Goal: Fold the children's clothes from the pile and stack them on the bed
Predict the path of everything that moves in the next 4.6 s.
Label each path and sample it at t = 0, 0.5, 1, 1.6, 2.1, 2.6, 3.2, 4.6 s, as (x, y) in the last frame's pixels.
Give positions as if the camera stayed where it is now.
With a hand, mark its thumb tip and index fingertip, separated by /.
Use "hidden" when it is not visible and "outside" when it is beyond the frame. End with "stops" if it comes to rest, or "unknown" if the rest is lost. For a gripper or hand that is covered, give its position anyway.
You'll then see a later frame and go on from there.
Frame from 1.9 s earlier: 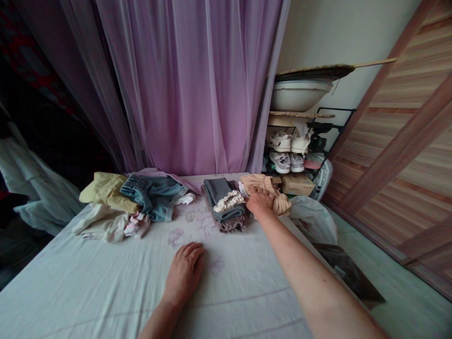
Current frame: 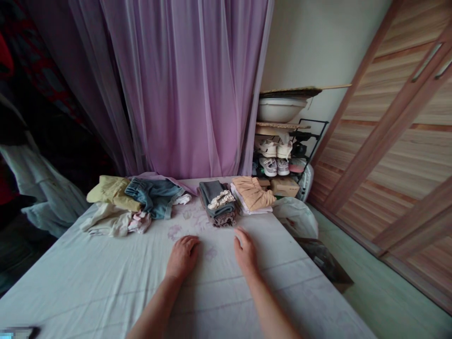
blue denim shorts: (155, 196) (155, 196) (155, 196) (155, 196) (155, 196) (155, 196) (155, 196) (175, 253)
left hand: (195, 247)/(200, 244) (188, 272)/(192, 256) (166, 306)/(170, 285) (164, 307)/(169, 288) (171, 298)/(169, 274) (173, 260)/(170, 245) (173, 226)/(173, 219) (132, 263)/(127, 255)
right hand: (236, 239)/(231, 231) (233, 265)/(224, 259) (238, 280)/(228, 275) (240, 285)/(230, 280) (236, 273)/(228, 268) (216, 263)/(208, 261) (215, 264)/(206, 264) (203, 286)/(205, 266)

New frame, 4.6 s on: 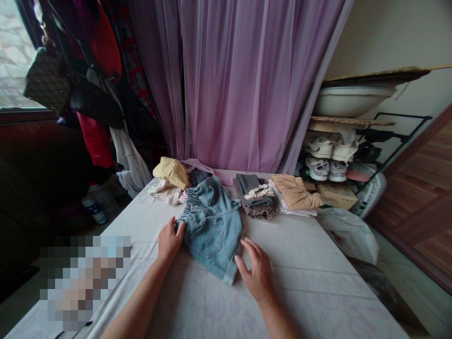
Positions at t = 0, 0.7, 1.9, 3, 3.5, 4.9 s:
blue denim shorts: (212, 227) (222, 226) (226, 235) (211, 237) (216, 193) (208, 243)
left hand: (182, 223)/(178, 217) (193, 250)/(197, 236) unknown
right hand: (237, 257)/(239, 242) (279, 252)/(274, 241) (289, 247)/(280, 236) (242, 216)/(232, 205) (251, 179)/(248, 175) (250, 256)/(251, 261)

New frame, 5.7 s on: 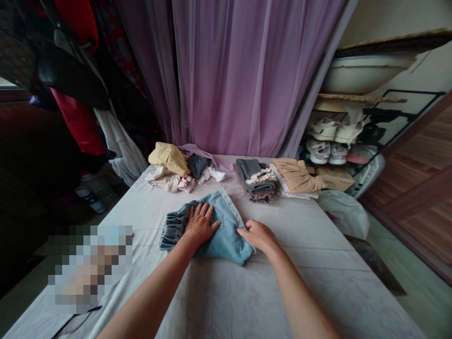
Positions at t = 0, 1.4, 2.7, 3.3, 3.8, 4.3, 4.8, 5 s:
blue denim shorts: (214, 229) (220, 241) (224, 218) stops
right hand: (238, 229)/(245, 233) (246, 216)/(245, 211) (264, 214)/(267, 215) (265, 226)/(259, 223) (261, 225)/(258, 219) (262, 225)/(255, 220) (268, 225)/(261, 222) (270, 225)/(263, 224)

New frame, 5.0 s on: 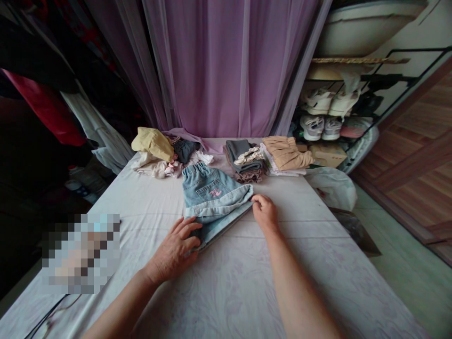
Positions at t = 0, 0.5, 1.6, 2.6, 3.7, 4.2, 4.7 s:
left hand: (192, 250)/(198, 249) (198, 250)/(197, 254) (188, 235)/(190, 239) (190, 239)/(200, 233) (186, 210)/(198, 204) (197, 206)/(190, 211) (226, 239)/(227, 209)
right hand: (256, 204)/(249, 203) (255, 204)/(250, 207) (253, 202)/(249, 199) (253, 209)/(247, 191) (210, 237)/(203, 229) (228, 213)/(230, 206) (233, 213)/(235, 198)

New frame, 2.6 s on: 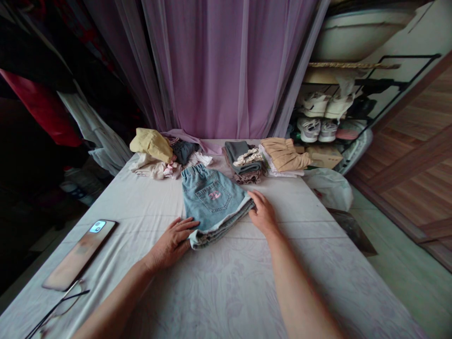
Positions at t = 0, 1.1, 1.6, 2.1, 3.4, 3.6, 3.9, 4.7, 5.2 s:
blue denim shorts: (213, 202) (214, 202) (211, 201) (212, 198) (214, 200) (204, 194) (204, 198) stops
left hand: (189, 240)/(200, 234) (186, 211)/(197, 205) (197, 207)/(190, 212) (227, 240)/(227, 211) (202, 203)/(209, 194) (188, 194)/(197, 191) (181, 195)/(189, 195) (204, 188)/(205, 183) (196, 187)/(201, 184)
right hand: (253, 210)/(246, 192) (210, 239)/(203, 230) (228, 214)/(230, 207) (233, 214)/(235, 199) (233, 211)/(231, 189) (218, 183)/(219, 184) (216, 183)/(221, 181) (215, 184)/(220, 191) (210, 189)/(214, 191)

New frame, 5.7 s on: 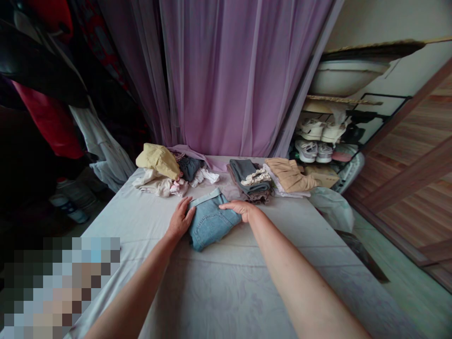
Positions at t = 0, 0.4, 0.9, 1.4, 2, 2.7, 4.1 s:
blue denim shorts: (213, 219) (218, 185) (238, 175) (253, 167) (246, 166) stops
left hand: (196, 207)/(194, 199) (180, 205)/(178, 198) (184, 207)/(177, 198) stops
right hand: (217, 208)/(218, 211) (225, 177)/(223, 180) unknown

